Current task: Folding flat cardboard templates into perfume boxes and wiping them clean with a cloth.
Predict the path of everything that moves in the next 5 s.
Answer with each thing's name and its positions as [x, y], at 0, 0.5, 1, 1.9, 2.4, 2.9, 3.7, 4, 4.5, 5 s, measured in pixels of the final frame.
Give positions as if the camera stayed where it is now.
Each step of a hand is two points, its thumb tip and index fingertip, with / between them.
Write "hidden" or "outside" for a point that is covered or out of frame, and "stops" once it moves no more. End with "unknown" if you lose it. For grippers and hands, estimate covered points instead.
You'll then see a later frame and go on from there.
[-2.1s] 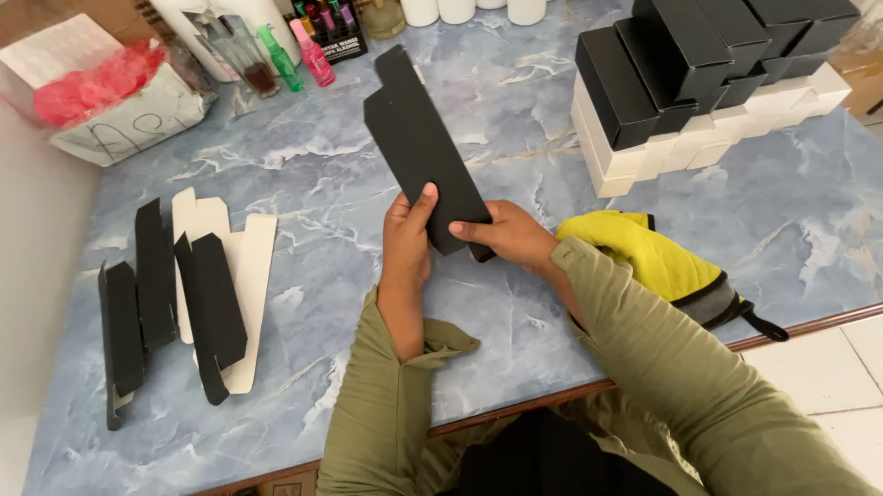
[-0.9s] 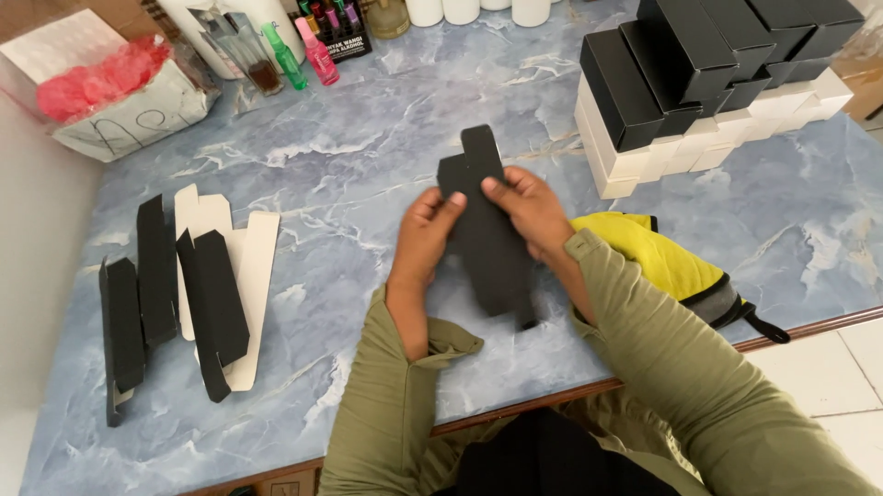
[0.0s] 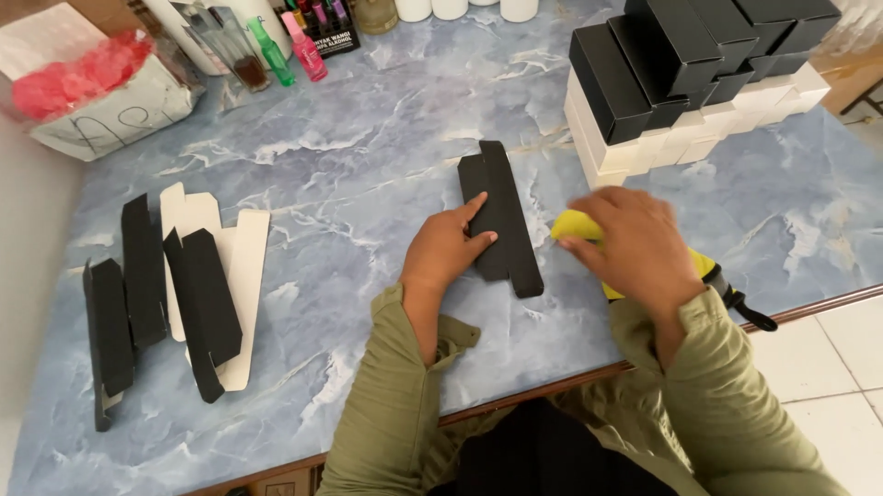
flat black cardboard template: [499, 216] [500, 215] [468, 180] [485, 204] [486, 213] [483, 215] [489, 209] [485, 221] stops
yellow cloth with gray trim: [635, 255] [539, 245] [492, 199] [494, 225] [488, 186] [482, 179] [502, 242] [491, 214] [483, 171] [482, 188]
left hand: [490, 237]/[481, 197] [489, 238]/[484, 197] [470, 229]/[430, 176] [477, 258]/[457, 215] [478, 261]/[456, 220] [491, 293]/[494, 258] [498, 294]/[500, 260] [495, 296]/[499, 261] [493, 298]/[497, 263] [499, 291]/[498, 258]
right hand: [563, 240]/[570, 210] [539, 241]/[524, 226] [503, 200]/[496, 195] [493, 229]/[494, 217] [475, 163]/[484, 158] [474, 160]/[469, 142] [501, 251]/[498, 244] [487, 212]/[486, 206] [478, 158]/[480, 153] [481, 191]/[482, 181]

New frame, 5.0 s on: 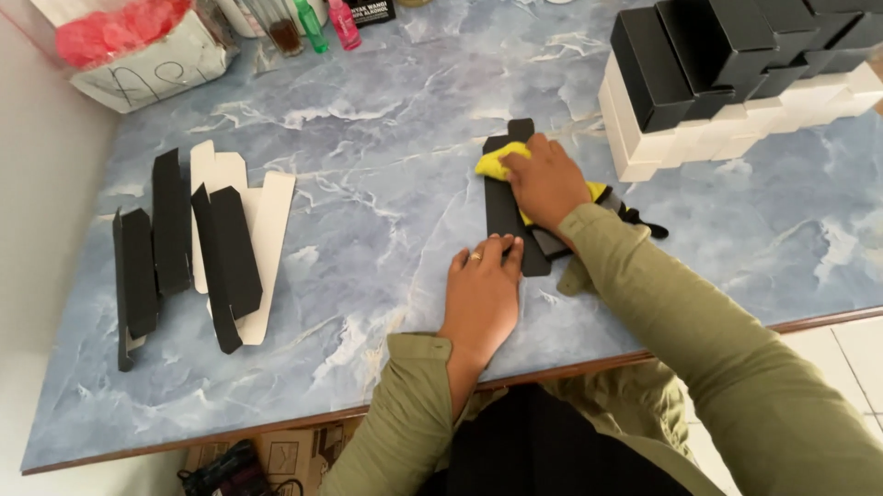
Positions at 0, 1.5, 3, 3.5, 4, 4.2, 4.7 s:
flat black cardboard template: [508, 201] [512, 173] [503, 189] [513, 182] [525, 187] [525, 188] [513, 181]
yellow cloth with gray trim: [510, 171] [545, 219] [506, 169] [526, 222] [623, 281] [640, 279] [650, 250]
left hand: [519, 275]/[520, 242] [507, 263]/[527, 211] [542, 286]/[525, 240] [538, 286]/[530, 245] [536, 287]/[528, 245] [536, 282]/[525, 234] [495, 245]/[462, 194]
right hand: [508, 174]/[510, 165] [564, 181]/[557, 166] [495, 143]/[500, 132] [521, 216]/[523, 200] [592, 259]/[591, 240] [597, 255]/[601, 218] [487, 265]/[500, 204]

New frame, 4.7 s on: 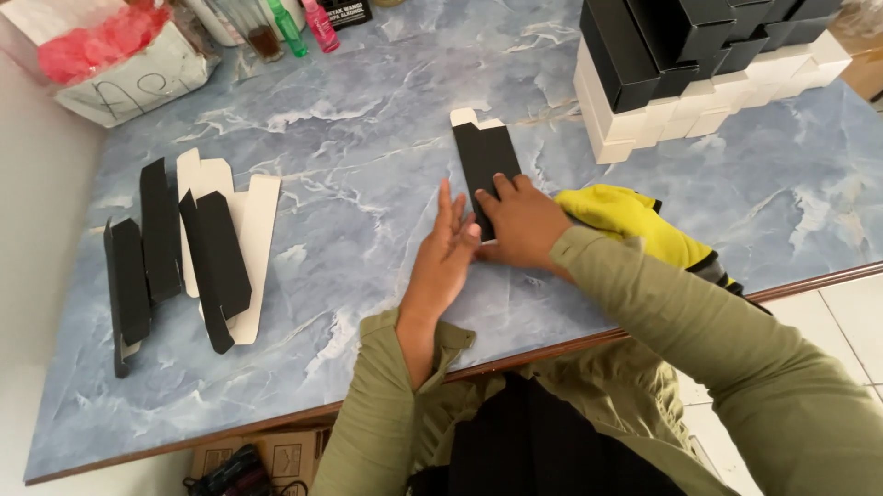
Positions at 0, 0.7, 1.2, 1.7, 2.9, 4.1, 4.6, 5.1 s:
flat black cardboard template: [490, 168] [487, 155] [467, 127] [451, 117] [183, 232] [188, 241] stops
left hand: [473, 229]/[440, 182] [449, 171]/[424, 139] [461, 176]/[444, 138] [441, 178]/[419, 138] [203, 270]/[181, 253] [331, 274]/[337, 265] [425, 210]/[414, 172] [450, 202]/[433, 172]
right hand: [472, 252]/[481, 192] [480, 198]/[463, 150] [509, 165]/[500, 122] [486, 162]/[484, 118] [216, 258]/[205, 233] [313, 201]/[307, 172] [446, 168]/[447, 134] [464, 182]/[465, 161]

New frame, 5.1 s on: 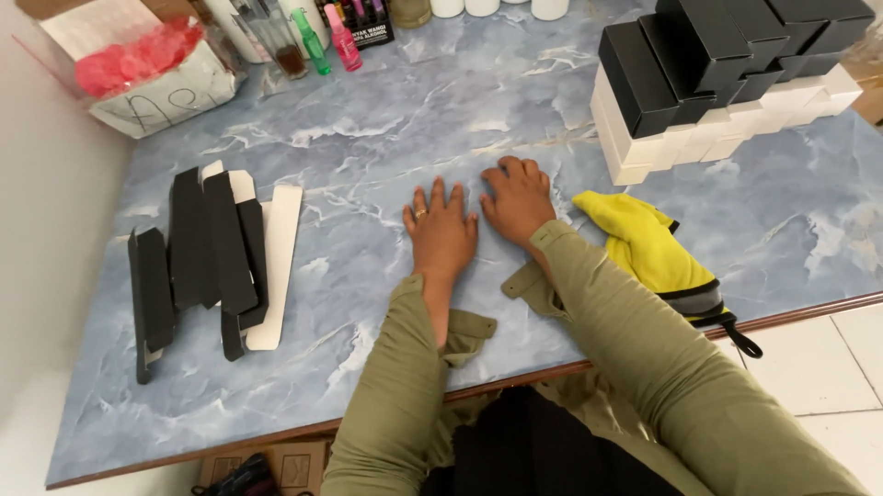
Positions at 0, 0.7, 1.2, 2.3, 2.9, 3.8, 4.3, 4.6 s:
folded black perfume box: [636, 79] [636, 79] [636, 79] [636, 79] [636, 79] [636, 79] [633, 62] [631, 61]
left hand: [473, 218]/[457, 189] [479, 221]/[460, 189] [478, 221]/[460, 189] [480, 222]/[464, 188] [478, 224]/[468, 191] [645, 85]/[607, 58] [641, 85]/[631, 68] [643, 85]/[631, 71]
right hand: [485, 199]/[486, 179] [484, 199]/[486, 178] [484, 199]/[486, 178] [486, 201]/[488, 179] [483, 206]/[482, 163] [643, 78]/[645, 44] [618, 98]/[631, 66] [612, 104]/[623, 69]

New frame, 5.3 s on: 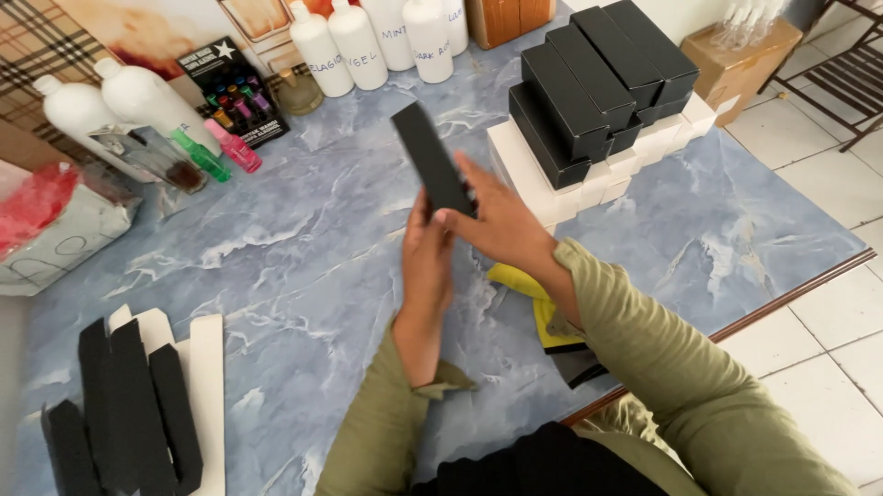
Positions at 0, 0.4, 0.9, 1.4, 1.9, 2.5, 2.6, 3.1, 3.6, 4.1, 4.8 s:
folded black perfume box: [433, 163] [362, 214] [370, 213] [367, 216] [370, 218] stops
left hand: [445, 207]/[427, 181] [393, 265]/[352, 232] [394, 262]/[358, 232] [388, 263]/[358, 233] [384, 261]/[357, 235] [364, 253]/[361, 235] [361, 253]/[362, 235] [364, 255]/[359, 234] [364, 255]/[358, 234] [385, 261]/[358, 233] [372, 257]/[357, 233]
right hand: [439, 219]/[459, 157] [369, 252]/[381, 214] [379, 251]/[381, 216] [384, 256]/[385, 217] [387, 262]/[388, 220] [393, 268]/[390, 224] [393, 265]/[392, 225] [392, 268]/[392, 222] [397, 249]/[390, 226] [390, 266]/[396, 224] [402, 238]/[394, 223]

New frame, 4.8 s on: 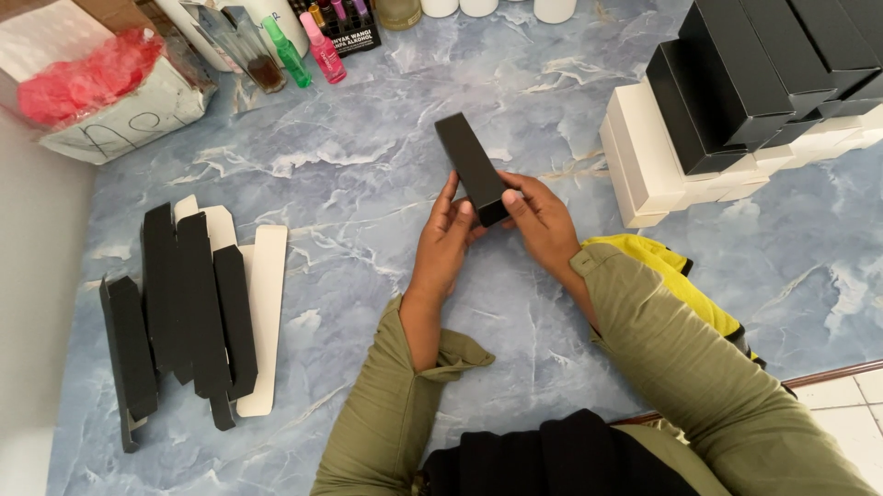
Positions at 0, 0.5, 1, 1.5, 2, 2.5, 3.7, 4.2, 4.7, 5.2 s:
folded black perfume box: [473, 168] [471, 156] [467, 156] [477, 153] [512, 177] [521, 183] [531, 154] [526, 178] [534, 175] [524, 173]
left hand: [466, 204]/[451, 174] [465, 203]/[461, 178] [466, 208]/[458, 178] [493, 222]/[463, 171] [490, 233]/[477, 179] [496, 238]/[489, 183] [502, 226]/[475, 183] [485, 228]/[473, 188] [501, 229]/[466, 181] [507, 230]/[468, 180]
right hand: [507, 191]/[497, 172] [496, 202]/[504, 165] [492, 206]/[500, 169] [491, 209]/[497, 171] [530, 191]/[531, 169] [536, 193]/[545, 160] [494, 215]/[513, 183] [591, 153]/[588, 133] [583, 154]/[579, 148] [503, 187]/[517, 170]

